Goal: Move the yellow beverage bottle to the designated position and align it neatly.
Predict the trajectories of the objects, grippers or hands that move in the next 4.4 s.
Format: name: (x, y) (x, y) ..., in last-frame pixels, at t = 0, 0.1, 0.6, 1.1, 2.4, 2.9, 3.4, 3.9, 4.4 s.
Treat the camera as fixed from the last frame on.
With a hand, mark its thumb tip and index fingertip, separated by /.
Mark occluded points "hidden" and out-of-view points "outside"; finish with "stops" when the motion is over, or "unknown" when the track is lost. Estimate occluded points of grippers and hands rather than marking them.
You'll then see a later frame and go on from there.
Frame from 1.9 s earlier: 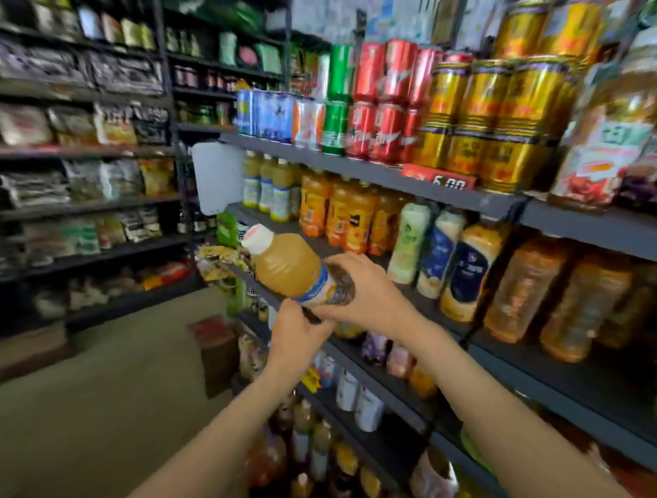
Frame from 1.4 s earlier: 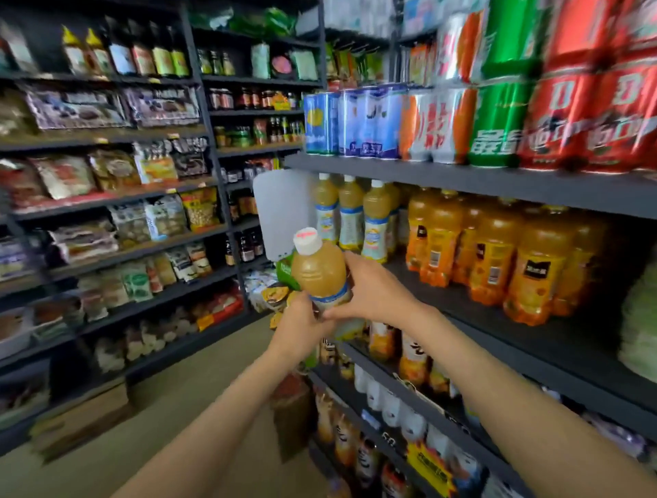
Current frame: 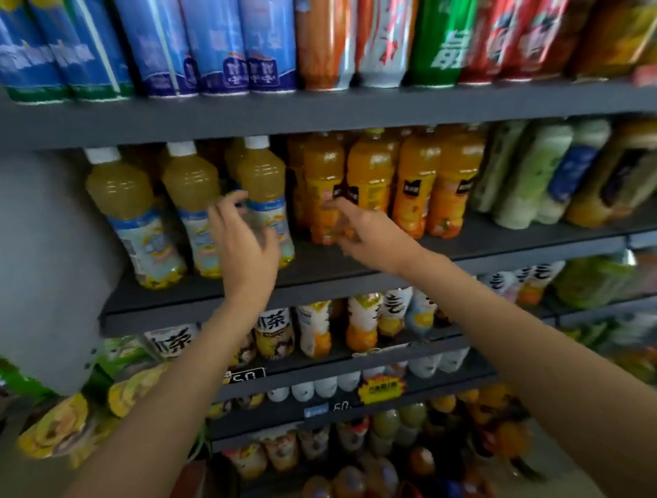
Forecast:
yellow drink bottle with white cap and blue label: outside outside outside outside outside outside (549, 290) (286, 222) (214, 233)
left hand: (260, 225)/(244, 197) (326, 215)/(317, 188) outside outside outside outside outside (272, 325)/(239, 328) (164, 253)/(100, 242)
right hand: (339, 235)/(321, 202) (395, 237)/(377, 207) outside outside outside outside outside (349, 269)/(336, 220) (195, 263)/(230, 226)

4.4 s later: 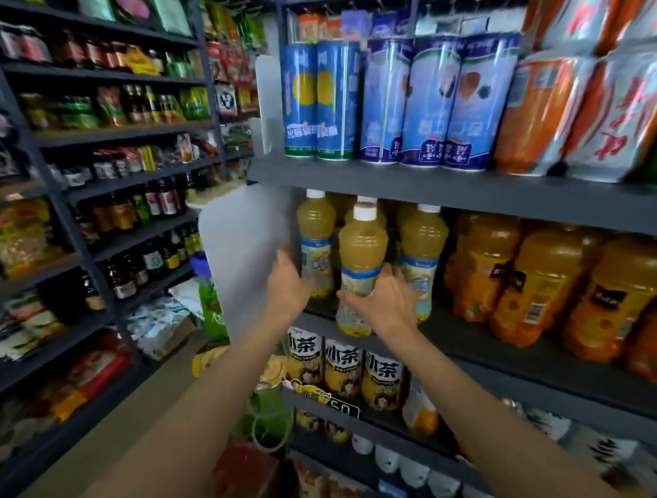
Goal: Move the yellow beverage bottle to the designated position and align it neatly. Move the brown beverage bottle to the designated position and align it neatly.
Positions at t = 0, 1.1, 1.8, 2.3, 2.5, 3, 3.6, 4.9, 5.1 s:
yellow drink bottle with white cap and blue label: (360, 269) (364, 248) hidden hidden hidden hidden hidden hidden hidden
left hand: (320, 273)/(286, 250) (349, 287)/(345, 264) outside outside outside outside outside unknown
right hand: (338, 289)/(375, 268) (375, 293)/(379, 276) unknown

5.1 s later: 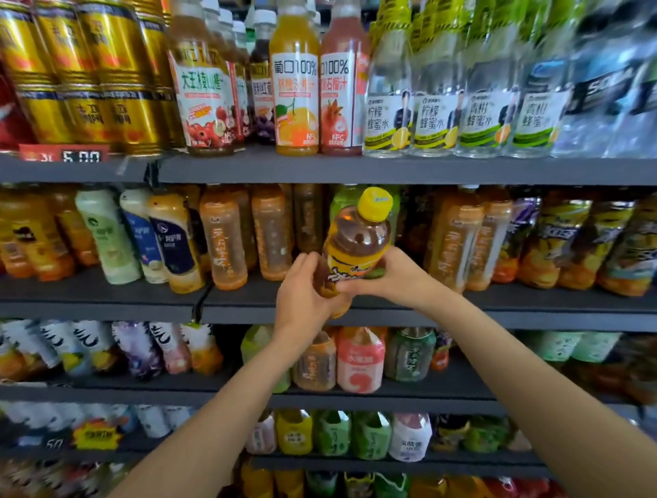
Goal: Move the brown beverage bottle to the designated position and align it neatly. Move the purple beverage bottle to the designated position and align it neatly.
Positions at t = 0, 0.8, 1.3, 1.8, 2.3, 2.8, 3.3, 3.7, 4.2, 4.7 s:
brown iced tea bottle with yellow cap: (352, 249) (550, 241) (541, 237) (553, 239) stops
iced tea bottle with white cap and yellow-white label: (631, 246) (631, 246) (631, 246) (631, 246) (631, 246) (631, 246) (651, 237) (627, 238) (644, 238) outside
left hand: (355, 289)/(329, 275) (551, 269)/(517, 250) (554, 263)/(513, 252) (627, 336)/(628, 314) outside/(654, 355) outside outside outside/(621, 256) (652, 281)/(625, 258) (650, 376)/(639, 356)
right hand: (336, 286)/(338, 259) (547, 269)/(553, 252) (594, 295)/(593, 295) (640, 343)/(637, 343) outside outside outside outside outside outside

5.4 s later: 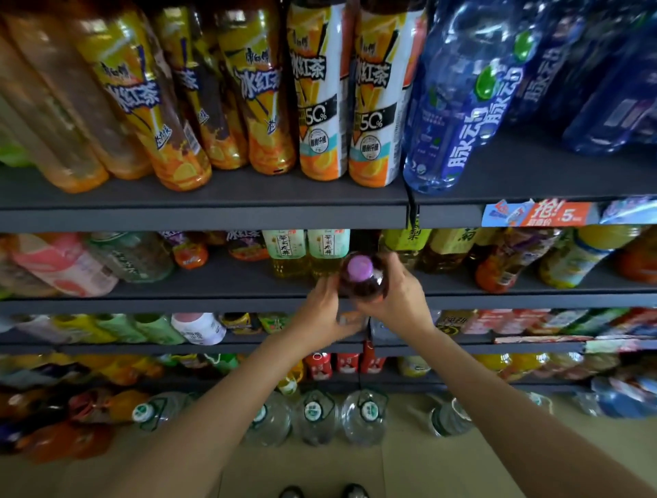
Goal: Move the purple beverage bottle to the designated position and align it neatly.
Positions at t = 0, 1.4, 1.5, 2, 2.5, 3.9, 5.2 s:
brown iced tea bottle with yellow cap: (139, 94) (153, 94) (152, 93) (137, 38) (169, 98) (201, 81) (201, 81)
purple-label tea bottle with purple cap: (362, 279) (237, 114) (223, 120) (112, 122) (131, 103) (116, 77) (116, 77)
purple-label tea bottle with purple cap: (511, 259) (511, 259) (511, 259) (511, 259) (511, 259) (511, 259) (445, 294)
left hand: (361, 319)/(349, 276) (205, 146)/(174, 113) (205, 147)/(175, 115) (150, 203)/(142, 156) (156, 155)/(136, 131) (226, 197)/(227, 167) (445, 338)/(436, 297)
right hand: (348, 297)/(372, 263) (204, 146)/(250, 93) (192, 161)/(234, 98) (84, 162)/(135, 108) (155, 137)/(212, 112) (302, 169)/(306, 171) (435, 315)/(446, 261)

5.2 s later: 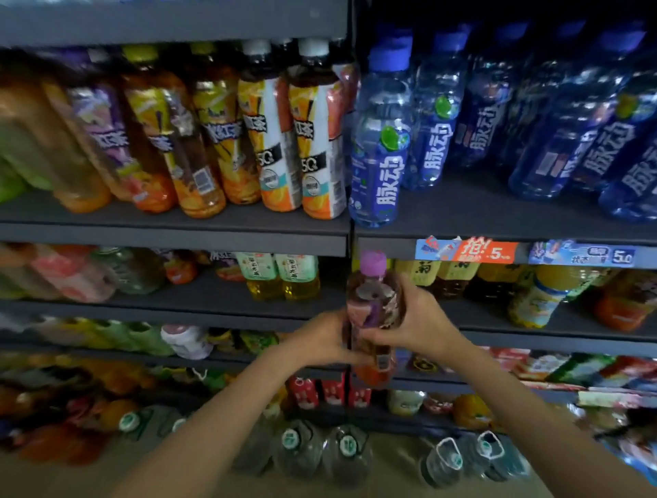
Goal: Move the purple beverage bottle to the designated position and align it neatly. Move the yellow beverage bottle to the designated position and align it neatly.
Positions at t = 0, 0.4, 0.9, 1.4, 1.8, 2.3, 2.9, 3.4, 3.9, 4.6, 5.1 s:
purple-label tea bottle with purple cap: (374, 318) (75, 172) (69, 149) (105, 143) (86, 146) (77, 140) (88, 142) stops
yellow drink bottle with white cap and blue label: (544, 295) (544, 295) (544, 295) (544, 295) (544, 295) (544, 295) (544, 295) (544, 295) (536, 295) (322, 253) outside
left hand: (375, 361)/(375, 322) (172, 242)/(147, 214) (121, 213)/(122, 166) (133, 196)/(141, 160) (115, 202)/(122, 166) (98, 191)/(84, 167) (229, 246)/(238, 227) (472, 316)/(481, 296) (470, 307)/(470, 285) (361, 287)/(346, 243) outside
right hand: (357, 337)/(374, 288) (71, 200)/(139, 142) (71, 169)/(123, 153) (99, 163)/(146, 147) (93, 186)/(126, 173) (88, 181)/(119, 172) (287, 231)/(289, 235) (523, 298)/(544, 304) (528, 274)/(565, 264) (292, 273)/(290, 198) outside

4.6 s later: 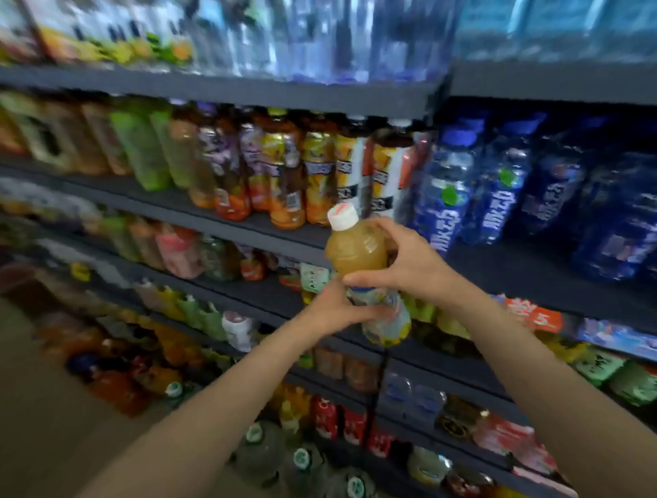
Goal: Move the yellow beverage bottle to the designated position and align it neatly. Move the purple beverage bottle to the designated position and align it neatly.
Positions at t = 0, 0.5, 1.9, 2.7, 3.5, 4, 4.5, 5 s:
yellow drink bottle with white cap and blue label: (366, 275) (52, 242) outside outside hidden hidden hidden hidden
left hand: (393, 310)/(388, 271) (54, 245)/(54, 239) outside outside (12, 179)/(19, 171) (93, 266)/(113, 252) (278, 325)/(303, 308) (587, 458)/(583, 413)
right hand: (339, 281)/(350, 225) (17, 189)/(41, 189) outside outside (12, 192)/(20, 195) (89, 282)/(94, 290) (298, 377)/(304, 393) outside

